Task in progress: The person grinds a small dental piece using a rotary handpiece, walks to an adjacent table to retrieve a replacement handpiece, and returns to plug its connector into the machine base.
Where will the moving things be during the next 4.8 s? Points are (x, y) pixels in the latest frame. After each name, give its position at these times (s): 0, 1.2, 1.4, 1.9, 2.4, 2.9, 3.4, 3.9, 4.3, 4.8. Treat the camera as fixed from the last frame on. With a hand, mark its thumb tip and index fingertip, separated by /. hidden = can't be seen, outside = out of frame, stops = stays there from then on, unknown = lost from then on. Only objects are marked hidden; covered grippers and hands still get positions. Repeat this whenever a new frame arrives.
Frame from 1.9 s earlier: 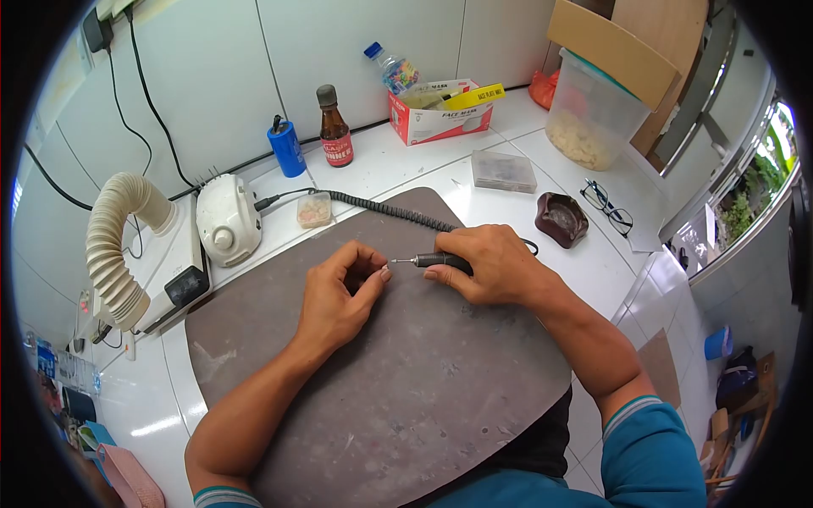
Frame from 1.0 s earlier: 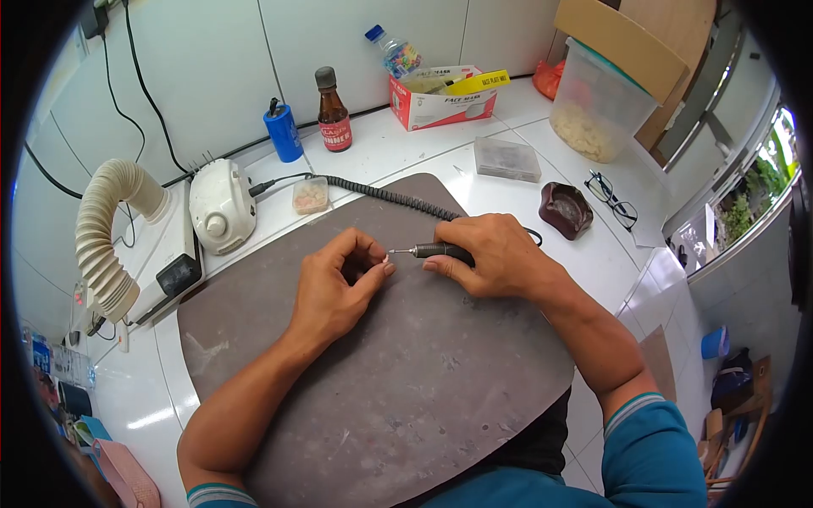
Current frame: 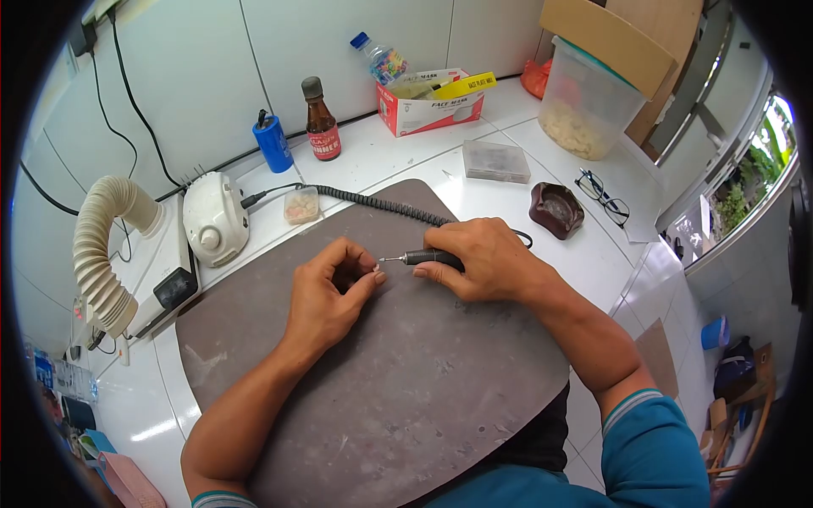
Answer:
black rotary handpiece: (441, 258) (440, 258) (439, 258) (442, 250) (507, 194) (494, 180) (487, 176) (448, 235) (439, 248) (436, 248)
right hand: (420, 274)/(442, 256) (419, 273)/(442, 256) (419, 273)/(442, 256) (420, 262)/(442, 245) (514, 143)/(479, 160) (477, 173)/(483, 152) (489, 170)/(470, 170) (434, 243)/(448, 235) (427, 258)/(444, 247) (426, 259)/(445, 248)

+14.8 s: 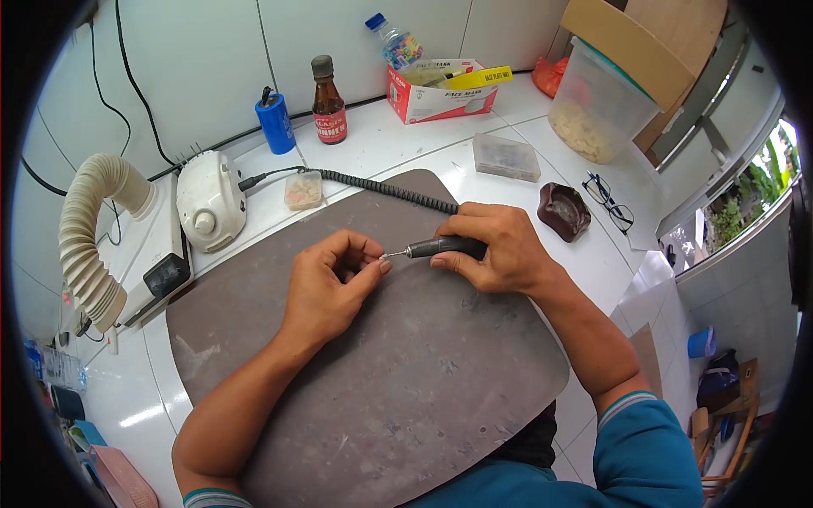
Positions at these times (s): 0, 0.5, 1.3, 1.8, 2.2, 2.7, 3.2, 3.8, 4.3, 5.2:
black rotary handpiece: (450, 245) (449, 246) (450, 227) (436, 213) (431, 212) (436, 211) (442, 210) (453, 210) stops
small white dental piece: (382, 258) (383, 259) (362, 248) (349, 241) (350, 241) (350, 241) (350, 241) (350, 241) (350, 241) hidden
left hand: (382, 264)/(374, 258) (383, 265)/(374, 258) (363, 245)/(352, 241) (358, 247)/(350, 235) (357, 244)/(348, 234) (339, 255)/(339, 232) (336, 250)/(335, 230) (399, 386)/(364, 351) outside outside
right hand: (436, 265)/(447, 241) (437, 264)/(448, 241) (440, 242)/(447, 217) (447, 223)/(442, 204) (449, 218)/(435, 192) (448, 225)/(438, 194) (459, 223)/(450, 193) (578, 317)/(569, 308) (574, 351)/(551, 335) unknown

